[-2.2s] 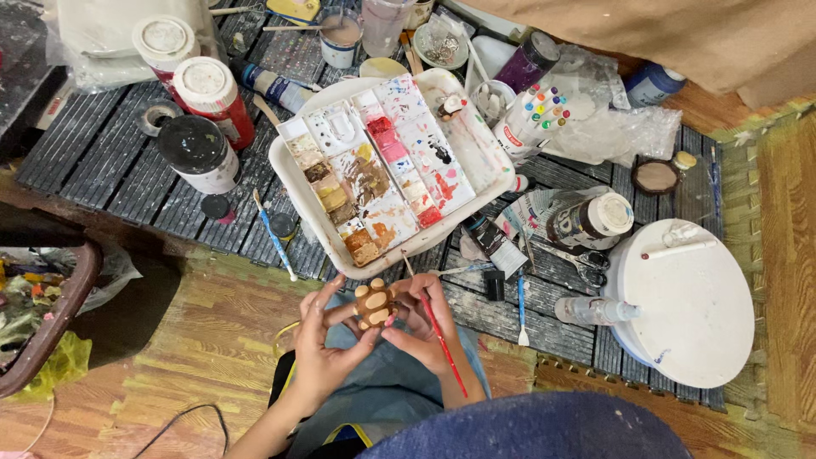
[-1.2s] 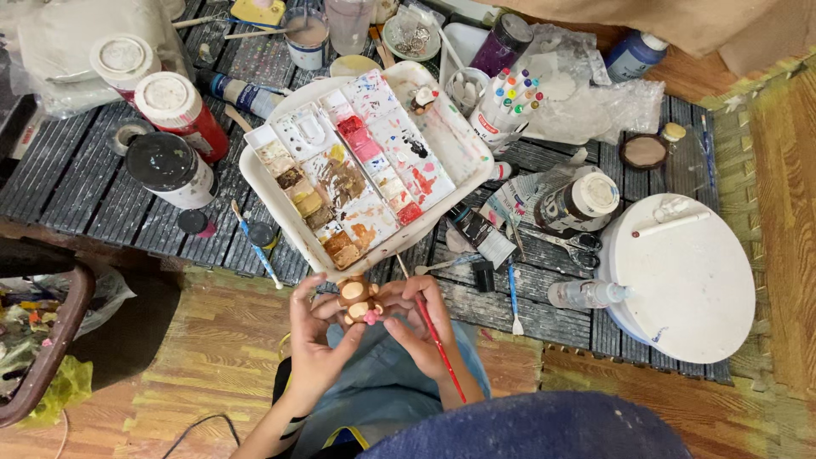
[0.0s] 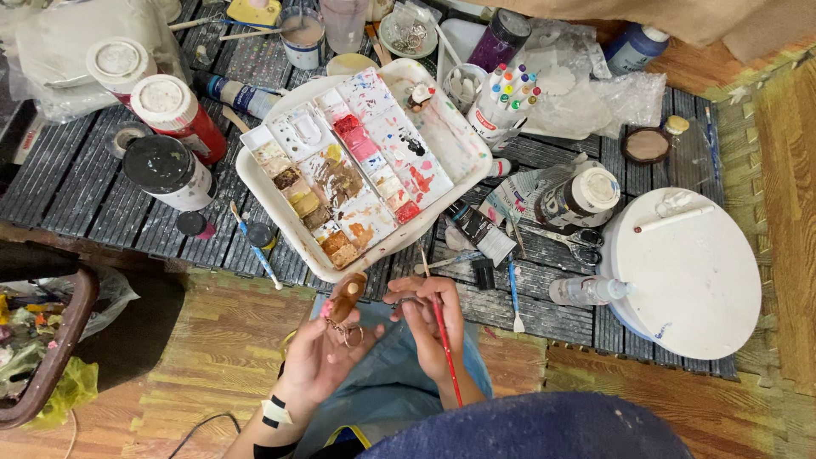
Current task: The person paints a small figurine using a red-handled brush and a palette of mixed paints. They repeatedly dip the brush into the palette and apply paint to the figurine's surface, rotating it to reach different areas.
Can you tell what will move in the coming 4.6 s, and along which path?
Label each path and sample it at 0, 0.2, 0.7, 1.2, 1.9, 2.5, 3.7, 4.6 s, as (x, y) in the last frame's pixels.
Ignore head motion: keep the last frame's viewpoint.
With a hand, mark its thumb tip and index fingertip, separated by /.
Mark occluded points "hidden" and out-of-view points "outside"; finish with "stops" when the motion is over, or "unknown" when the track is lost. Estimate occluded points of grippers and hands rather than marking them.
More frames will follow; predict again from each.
red-handled paintbrush: (441, 328) (442, 328) (428, 334) (419, 337) (446, 326) (443, 330) (434, 343) (435, 341)
left hand: (322, 312)/(352, 282) (320, 314)/(350, 295) (343, 318)/(352, 276) (343, 312)/(318, 271) (313, 316)/(349, 299) (310, 326)/(347, 304) (330, 323)/(354, 280) (331, 325)/(353, 279)
right hand: (408, 304)/(419, 293) (410, 307)/(420, 296) (387, 321)/(404, 303) (371, 324)/(397, 305) (402, 317)/(406, 312) (399, 321)/(403, 313) (394, 327)/(405, 321) (393, 325)/(404, 318)

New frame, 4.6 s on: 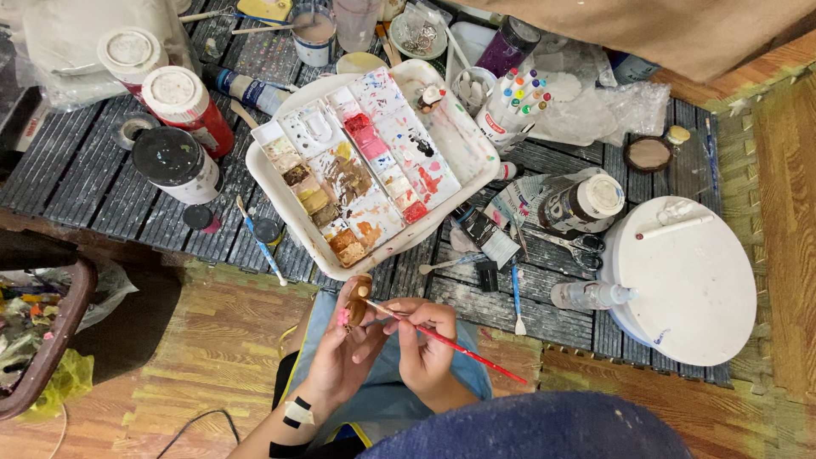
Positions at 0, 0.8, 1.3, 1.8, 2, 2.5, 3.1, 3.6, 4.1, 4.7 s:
brown monkey figurine keychain: (357, 301) (358, 299) (357, 300) (358, 302) (359, 302) (358, 300) (346, 299) (363, 305) (358, 292) (356, 280)
red-handled paintbrush: (445, 340) (446, 340) (446, 342) (446, 343) (446, 341) (447, 340) (482, 324) (427, 344) (420, 339) (446, 323)
left hand: (342, 321)/(363, 276) (343, 324)/(362, 277) (341, 320)/(365, 276) (344, 319)/(364, 276) (342, 321)/(364, 277) (343, 321)/(364, 276) (321, 316)/(347, 303) (373, 330)/(337, 297) (366, 312)/(327, 289) (372, 300)/(326, 256)
right hand: (404, 323)/(414, 316) (405, 323)/(415, 318) (405, 325)/(415, 320) (407, 323)/(417, 319) (407, 323)/(417, 319) (407, 322)/(417, 318) (453, 304)/(456, 301) (398, 312)/(405, 307) (379, 325)/(403, 314) (406, 300)/(430, 299)

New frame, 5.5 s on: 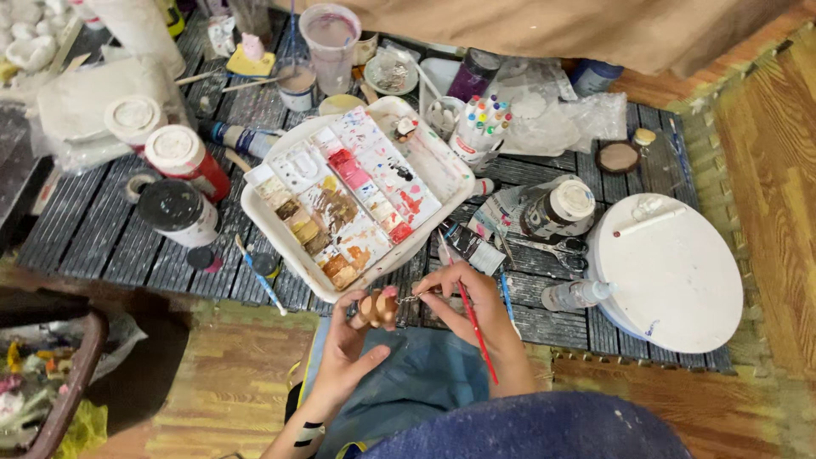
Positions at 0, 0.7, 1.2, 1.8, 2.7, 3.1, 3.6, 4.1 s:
brown monkey figurine keychain: (376, 309) (402, 316) (403, 319) (396, 310) (424, 288) (434, 301) stops
red-handled paintbrush: (469, 310) (477, 301) (477, 291) (475, 298) (495, 290) (501, 276) (502, 269) (497, 262)
left hand: (389, 351)/(366, 296) (380, 332)/(387, 288) (384, 337)/(394, 294) (389, 342)/(402, 294) (386, 330)/(375, 286) (399, 312)/(415, 289) (422, 319)/(428, 291) (431, 324)/(426, 289)
right hand: (425, 297)/(449, 293) (432, 296)/(446, 285) (431, 283)/(444, 276) (429, 292)/(460, 289) (444, 278)/(480, 277) (451, 279)/(487, 270) (457, 277)/(487, 261) (454, 275)/(481, 257)

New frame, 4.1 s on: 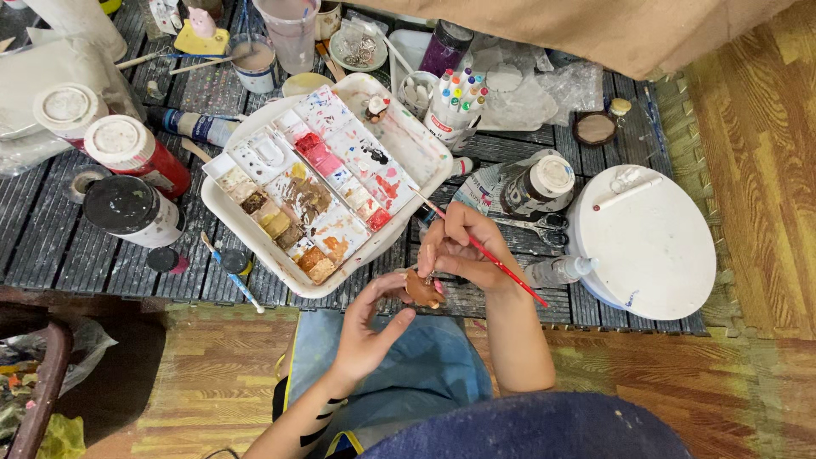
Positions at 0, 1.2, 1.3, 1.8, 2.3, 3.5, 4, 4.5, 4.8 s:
brown monkey figurine keychain: (423, 289) (414, 305) (413, 307) (371, 351) (336, 334) (333, 330) (343, 324) stops
red-handled paintbrush: (481, 247) (461, 251) (458, 249) (425, 297) (421, 255) (373, 264) (433, 351) (425, 352) (423, 355)
left hand: (416, 314)/(409, 278) (406, 318)/(405, 290) (407, 321)/(402, 289) (382, 380)/(365, 325) (347, 361)/(319, 316) (346, 357)/(317, 312) (358, 347)/(322, 311) stops
right hand: (438, 264)/(465, 243) (417, 267)/(442, 246) (416, 266)/(440, 243) (379, 290)/(403, 284) (373, 246)/(352, 249) (335, 264)/(336, 252) (389, 333)/(395, 330) stops

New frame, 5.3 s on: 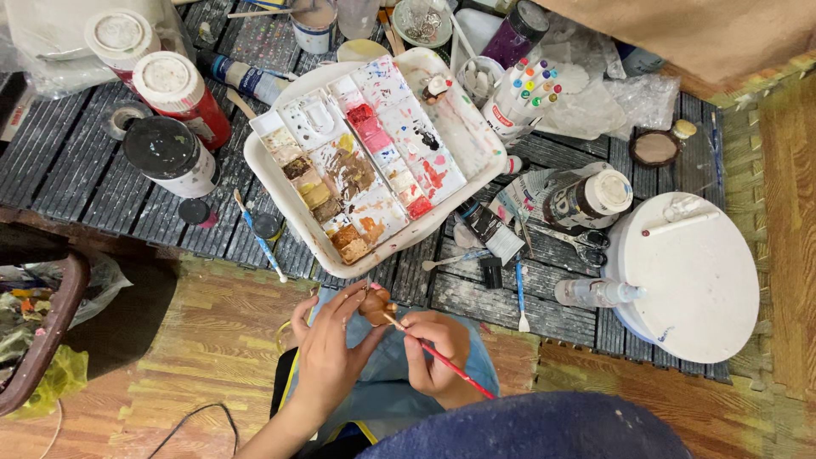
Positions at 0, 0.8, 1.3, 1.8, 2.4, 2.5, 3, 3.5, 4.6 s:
red-handled paintbrush: (441, 358) (444, 360) (434, 358) (437, 358) (436, 362) (433, 363) (475, 346) (476, 335) (477, 327)
right hand: (408, 332)/(412, 328) (412, 333)/(417, 331) (406, 333)/(411, 330) (407, 335)/(411, 331) (406, 334)/(411, 330) (403, 338)/(406, 334) (426, 328)/(421, 325) (428, 325)/(423, 322) (433, 321)/(427, 319)

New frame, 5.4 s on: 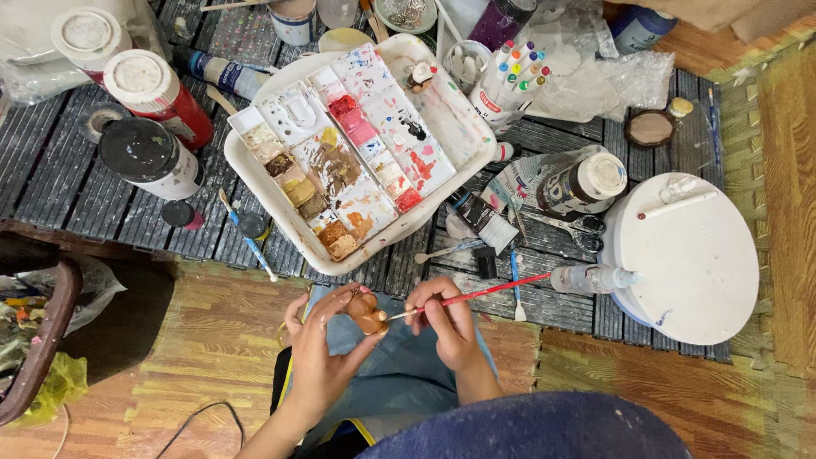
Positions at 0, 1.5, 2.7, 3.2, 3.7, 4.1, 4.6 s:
brown monkey figurine keychain: (366, 312) (248, 310) (326, 326) (327, 334) (346, 341) (342, 330) (317, 314)
red-handled paintbrush: (468, 296) (401, 213) (477, 288) (474, 266) (459, 307) (475, 303) (461, 307)
left hand: (383, 337)/(348, 297) (277, 326)/(222, 302) (294, 340)/(348, 303) (291, 348)/(353, 317) (324, 358)/(368, 317) (355, 359)/(330, 307) (336, 325)/(289, 308)
right hand: (432, 301)/(422, 304) (360, 225)/(369, 219) (461, 272)/(451, 258) (452, 272)/(448, 270) (439, 289)/(418, 269) (440, 292)/(431, 286) (422, 299)/(415, 290)

